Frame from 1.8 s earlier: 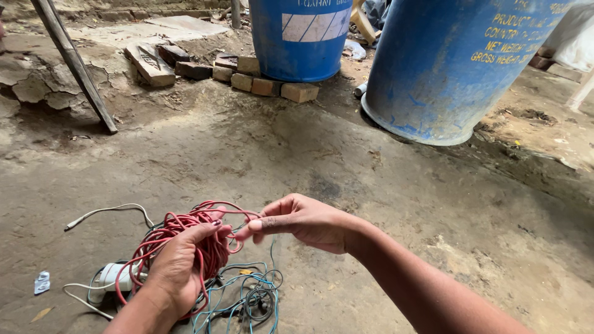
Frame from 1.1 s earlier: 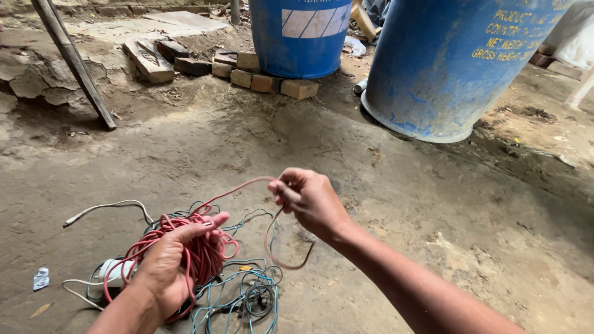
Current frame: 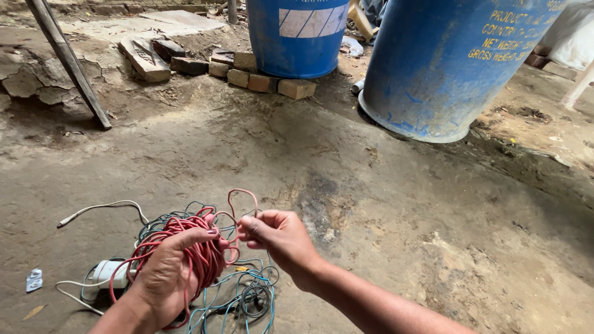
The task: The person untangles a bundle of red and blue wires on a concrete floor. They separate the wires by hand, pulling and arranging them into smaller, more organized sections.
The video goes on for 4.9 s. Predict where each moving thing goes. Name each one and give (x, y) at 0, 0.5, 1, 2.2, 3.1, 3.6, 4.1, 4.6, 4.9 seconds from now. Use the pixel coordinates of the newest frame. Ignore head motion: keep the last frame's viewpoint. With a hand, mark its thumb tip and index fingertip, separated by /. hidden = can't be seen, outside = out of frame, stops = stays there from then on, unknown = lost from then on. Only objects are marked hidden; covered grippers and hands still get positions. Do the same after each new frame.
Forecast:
red wire bundle: (184, 252) (185, 249) (189, 244) (271, 256) (262, 252) (280, 269) (280, 244) (270, 258) (257, 286)
left hand: (209, 233)/(212, 222) (204, 209)/(229, 223) (224, 211)/(240, 212) (257, 265)/(260, 254) (258, 256)/(253, 257) (248, 247)/(252, 257) (268, 241)/(263, 251) (248, 243)/(256, 240) (246, 238)/(239, 235)
right hand: (243, 219)/(238, 227) (198, 272)/(205, 226) (215, 247)/(223, 218) (273, 253)/(274, 244) (260, 243)/(266, 238) (292, 231)/(297, 243) (278, 229)/(283, 235) (260, 234)/(255, 227) (259, 261)/(249, 255)

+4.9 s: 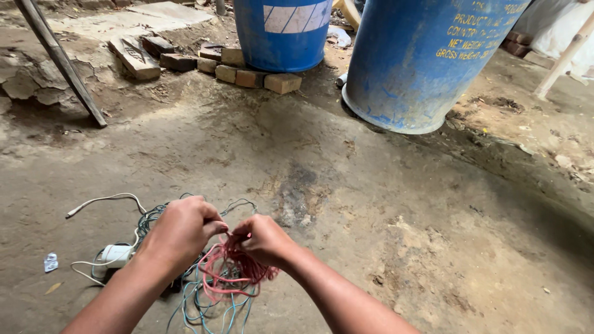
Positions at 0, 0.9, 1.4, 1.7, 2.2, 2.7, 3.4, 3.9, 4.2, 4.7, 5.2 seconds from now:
red wire bundle: (237, 265) (228, 257) (234, 257) (233, 255) (235, 251) (226, 231) (235, 242) (254, 234) (268, 233) (223, 247) (221, 251)
left hand: (226, 225)/(220, 222) (215, 190)/(211, 195) (232, 217)/(229, 200) (233, 223)/(242, 202) (226, 214)/(233, 206) (207, 212)/(215, 203) (226, 206)/(226, 199) (237, 215)/(237, 214) (241, 226)/(239, 226) (218, 203)/(229, 200) (211, 205)/(222, 207)
right hand: (240, 245)/(230, 239) (225, 204)/(220, 192) (234, 211)/(237, 204) (243, 220)/(246, 221) (239, 209)/(243, 201) (229, 226)/(231, 221) (236, 193)/(251, 206) (259, 197)/(279, 203) (264, 196)/(284, 199) (225, 208)/(233, 201) (213, 204)/(222, 201)

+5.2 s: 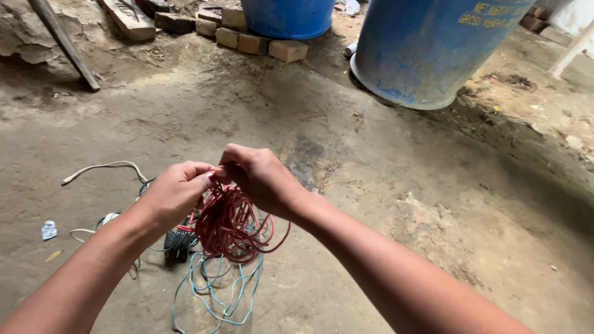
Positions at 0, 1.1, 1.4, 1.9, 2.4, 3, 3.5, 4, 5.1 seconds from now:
red wire bundle: (227, 221) (115, 254) (108, 256) (118, 260) (138, 260) (132, 260) (132, 252) (153, 247) (168, 235)
left hand: (216, 174)/(226, 176) (88, 185)/(92, 184) (80, 185)/(95, 182) (76, 186)/(83, 186) (119, 209)/(126, 198) (105, 213)/(124, 210) (120, 207)/(134, 200) (128, 191)/(146, 179) (163, 191)/(167, 188)
right hand: (219, 171)/(228, 168) (102, 191)/(108, 192) (102, 189)/(119, 191) (93, 212)/(86, 193) (131, 190)/(135, 187) (125, 199)/(133, 199) (123, 187)/(135, 193) (132, 179)/(142, 183) (169, 138)/(175, 147)

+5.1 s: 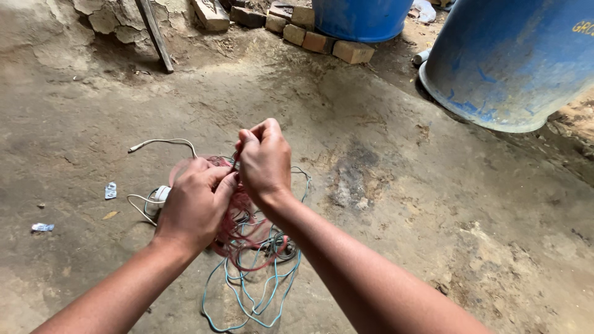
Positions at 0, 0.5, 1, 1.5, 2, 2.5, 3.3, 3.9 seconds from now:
red wire bundle: (232, 218) (234, 240) (259, 228) (240, 226) (143, 256) (131, 261) (126, 262) (126, 262)
light blue wire: (252, 288) (252, 288) (252, 288) (252, 288) (252, 288) (252, 288) (252, 288) (243, 273)
left hand: (232, 177)/(235, 175) (218, 176)/(224, 172) (235, 195)/(235, 203) (224, 208)/(219, 207) (116, 218)/(120, 217) (108, 229)/(113, 226) (190, 247)/(192, 223) (215, 235)/(233, 226)
right hand: (245, 129)/(248, 139) (213, 151)/(212, 152) (242, 170)/(246, 172) (224, 180)/(232, 178) (169, 225)/(174, 226) (177, 254)/(181, 241) (232, 243)/(223, 239) (260, 206)/(260, 210)

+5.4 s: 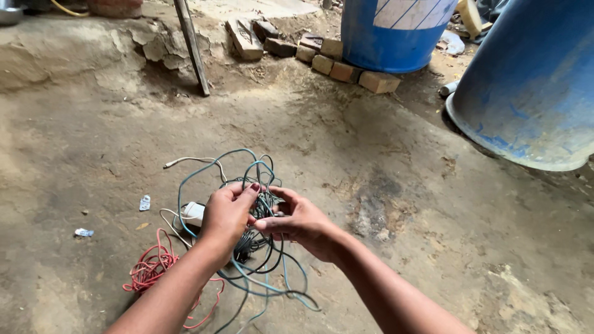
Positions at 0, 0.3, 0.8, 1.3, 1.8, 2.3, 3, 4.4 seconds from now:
light blue wire: (249, 227) (255, 240) (258, 234) (262, 223) (257, 230) (276, 215) (272, 225) (259, 239)
thin black coiled cable: (277, 218) (301, 223) (334, 201) (293, 234) (277, 260) (291, 225) (304, 242) (383, 220)
left hand: (254, 189)/(261, 194) (242, 196)/(253, 197) (242, 192)/(246, 202) (249, 192)/(259, 202) (260, 196)/(270, 208) (262, 195)/(259, 205) (272, 191)/(281, 203) (255, 195)/(263, 211)
right hand: (261, 224)/(263, 192) (297, 213)/(299, 209) (350, 199)/(343, 189) (293, 219)/(286, 192) (267, 233)/(267, 223) (304, 180)/(300, 185) (298, 208)/(300, 208) (358, 192)/(360, 180)

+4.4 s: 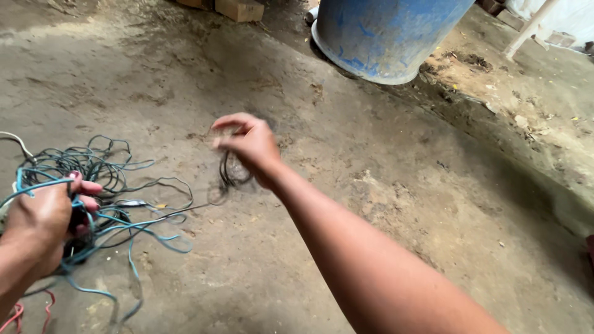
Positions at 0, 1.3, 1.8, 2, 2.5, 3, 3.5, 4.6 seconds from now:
light blue wire: (93, 232) (124, 222) (159, 190) (177, 212) (185, 224) (163, 235) (169, 230) (166, 252)
thin black coiled cable: (236, 171) (261, 243) stops
left hand: (77, 177)/(99, 194) (110, 169)/(130, 173) (119, 185)/(116, 178) (98, 198)/(113, 209) (127, 186)/(126, 177) (41, 95)/(61, 106) (92, 173)/(88, 170) (121, 213)/(108, 152)
right hand: (213, 145)/(214, 130) (192, 197)/(197, 191) (179, 163)/(179, 162) (243, 125)/(240, 132) (182, 129)/(180, 133) (145, 145)/(144, 151) (175, 162)/(179, 162) (147, 205)/(154, 207)

